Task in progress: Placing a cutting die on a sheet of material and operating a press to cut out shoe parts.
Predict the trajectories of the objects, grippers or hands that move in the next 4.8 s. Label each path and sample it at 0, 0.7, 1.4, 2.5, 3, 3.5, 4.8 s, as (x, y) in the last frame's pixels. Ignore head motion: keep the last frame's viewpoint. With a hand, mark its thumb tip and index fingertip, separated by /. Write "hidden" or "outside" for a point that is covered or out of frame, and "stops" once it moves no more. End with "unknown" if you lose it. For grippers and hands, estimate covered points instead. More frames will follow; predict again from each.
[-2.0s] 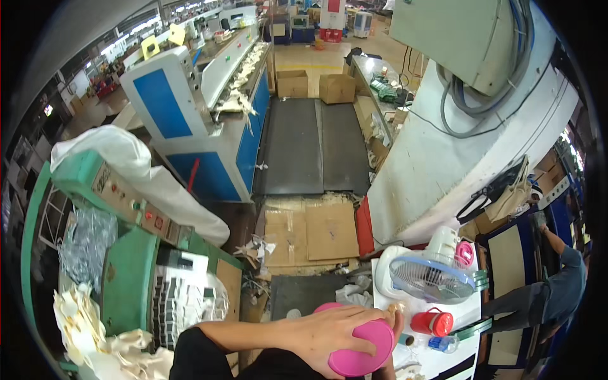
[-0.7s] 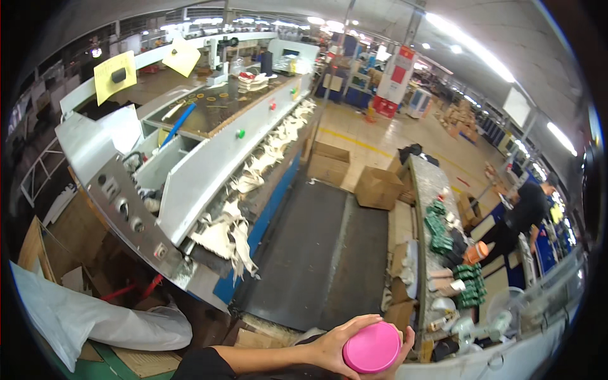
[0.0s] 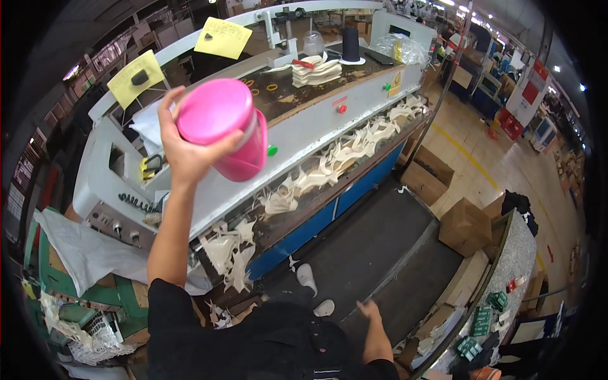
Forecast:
pink thermos jug: (226, 129) (244, 84) (233, 85) stops
green metal cutting die: hidden hidden hidden (258, 202) (257, 209) (236, 229) (236, 242)
large cream material sheet: (318, 173) (318, 173) (318, 173) (321, 200) (311, 205) stops
dark sliding press table: (321, 185) (321, 185) (330, 190) (332, 217) (319, 222) stops
left hand: (239, 133)/(182, 89) (254, 56)/(228, 46) (330, 202)/(313, 200) (328, 223)/(329, 230) (279, 208)/(265, 199) (244, 244)/(237, 237) (233, 263)/(220, 254)
right hand: (355, 302)/(364, 300) (385, 266)/(388, 262) (356, 178)/(354, 169) (386, 197)/(395, 192) (288, 194)/(282, 178) (292, 195)/(285, 179) (254, 239)/(249, 223)

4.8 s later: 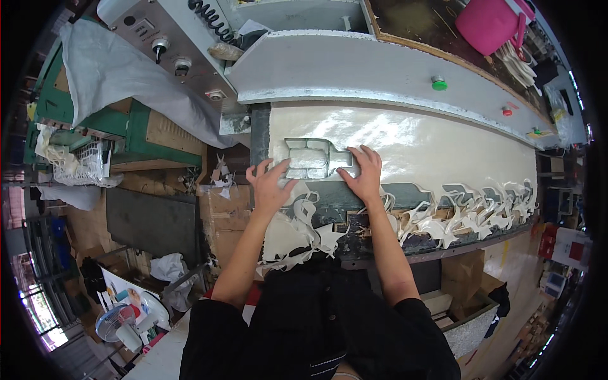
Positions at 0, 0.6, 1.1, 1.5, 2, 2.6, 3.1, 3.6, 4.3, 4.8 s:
green metal cutting die: (318, 159) (312, 133) (317, 142) (315, 156) (313, 158) (318, 157) (316, 158) (315, 158) (314, 158) (309, 148)
left hand: (297, 181)/(289, 161) (332, 163)/(318, 139) (290, 160)/(284, 137) (294, 172)/(277, 154) (297, 176)/(278, 160) (299, 175)/(281, 159) (298, 175)/(277, 159) (299, 177)/(279, 161) (298, 177)/(277, 160) (314, 199)/(305, 180)
right hand: (340, 171)/(349, 149) (358, 158)/(360, 153) (336, 174)/(345, 151) (338, 176)/(347, 155) (336, 178)/(344, 161) (339, 179)/(346, 162) (338, 179)/(346, 161) (337, 179)/(339, 175) (338, 179)/(340, 175) (337, 176)/(339, 166)

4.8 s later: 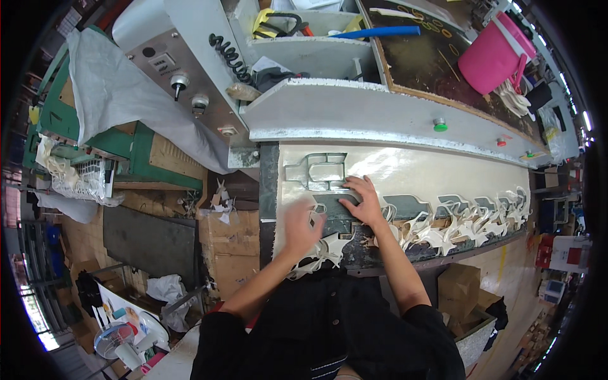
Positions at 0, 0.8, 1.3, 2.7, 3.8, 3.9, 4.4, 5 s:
green metal cutting die: (317, 172) hidden hidden (324, 177) (346, 206) (344, 208) (363, 218) (340, 179)
large cream material sheet: (404, 182) (406, 205) (409, 186) stops
dark sliding press table: (397, 203) (396, 225) (407, 223) (406, 204) stops
cream forked cut piece: hidden hidden hidden hidden (315, 192) (315, 199) (387, 245) (387, 245)
left hand: (323, 218)/(315, 200) (351, 263)/(350, 251) (363, 259)/(363, 250) (332, 198)/(332, 184) (308, 210)/(319, 207) (317, 213)/(329, 211) (357, 228)/(358, 209) (332, 169)/(333, 162)
right hand: (343, 197)/(345, 187) (387, 237)/(391, 234) (371, 259)/(381, 247) (359, 183)/(358, 180) (370, 226)/(361, 210) (375, 228)/(366, 212) (398, 214)/(383, 204) (364, 173)/(359, 164)

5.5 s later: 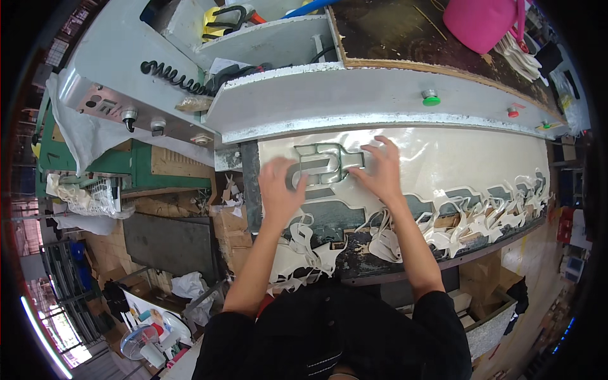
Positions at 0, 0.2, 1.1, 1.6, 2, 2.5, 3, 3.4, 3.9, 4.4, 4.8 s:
left hand: (305, 177)/(294, 158) (313, 188)/(304, 170) (314, 187)/(308, 172) (311, 187)/(301, 174) (308, 187)/(302, 172) (315, 186)/(311, 172) (314, 190)/(310, 174) (304, 190)/(296, 179) stops
right hand: (354, 168)/(359, 148) (360, 173)/(362, 154) (344, 179)/(349, 145) (357, 176)/(362, 165) (348, 206)/(355, 190) (348, 204)/(349, 201) (355, 189)/(358, 176) (359, 170)/(360, 164) stops

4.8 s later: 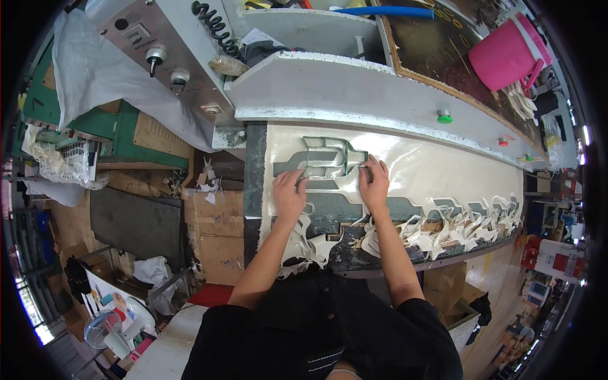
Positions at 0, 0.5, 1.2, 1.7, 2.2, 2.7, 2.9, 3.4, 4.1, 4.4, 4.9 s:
green metal cutting die: (333, 158) (333, 142) (333, 142) (333, 142) (333, 142) (327, 164) (331, 167) (313, 191) (293, 236) (329, 263) (380, 279)
large cream material sheet: (405, 179) (397, 174) (406, 172) (404, 165) (409, 175) stops
dark sliding press table: (395, 200) (388, 192) (396, 181) (398, 179) (401, 198) stops
cream forked cut piece: hidden hidden hidden hidden hidden hidden hidden (325, 190) (315, 227) (345, 254) (391, 272)
cream scrap strip: hidden hidden hidden hidden hidden hidden hidden hidden (359, 174) (397, 208) (417, 222)
left hand: (305, 179)/(302, 170) (341, 246)/(342, 232) (348, 231)/(348, 217) (345, 227)/(347, 214) (367, 179)/(365, 168) (360, 177)/(359, 158) (338, 176)/(337, 151) (314, 199)/(309, 165) (295, 250)/(277, 225) (333, 277)/(312, 254) (385, 291)/(367, 264)
right hand: (362, 168)/(363, 163) (389, 135)/(391, 139) (365, 223)/(370, 213) (358, 227)/(367, 216) (375, 199)/(380, 194) (355, 203)/(368, 188) (355, 204)/(368, 189) (330, 171)/(343, 158) (354, 170)/(359, 168) (406, 207)/(408, 204) (422, 221)/(424, 210)

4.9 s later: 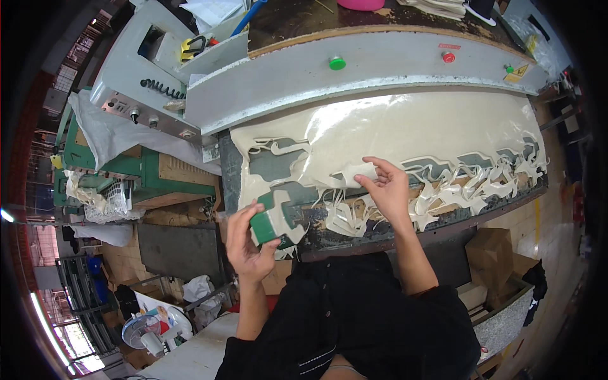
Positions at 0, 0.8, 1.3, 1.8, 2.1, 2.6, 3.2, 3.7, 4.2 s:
green metal cutting die: (272, 220) (317, 233) (358, 224) (354, 217) (344, 222) (330, 237) (333, 236) (323, 229) (292, 249)
cream forked cut piece: (287, 215) (330, 226) hidden hidden hidden (345, 232) (351, 225) (354, 202) (419, 153)
cream scrap strip: (359, 175) (413, 171) (387, 189) (498, 168) (399, 191) hidden hidden hidden hidden
left hand: (284, 235)/(253, 205) (325, 227)/(317, 196) (367, 202)/(375, 181) (360, 200)/(364, 177) (351, 229)/(326, 192) (346, 247)/(328, 226) (347, 247)/(337, 231) (340, 236)/(331, 221) (272, 289)/(268, 251)
right hand: (362, 171)/(365, 161) (420, 164)/(416, 163) (404, 180)/(399, 184) (494, 160)/(494, 159) (399, 194)/(403, 188) (348, 230)/(343, 219) (352, 238)/(348, 215) (369, 195)/(358, 196) (441, 158)/(433, 153)

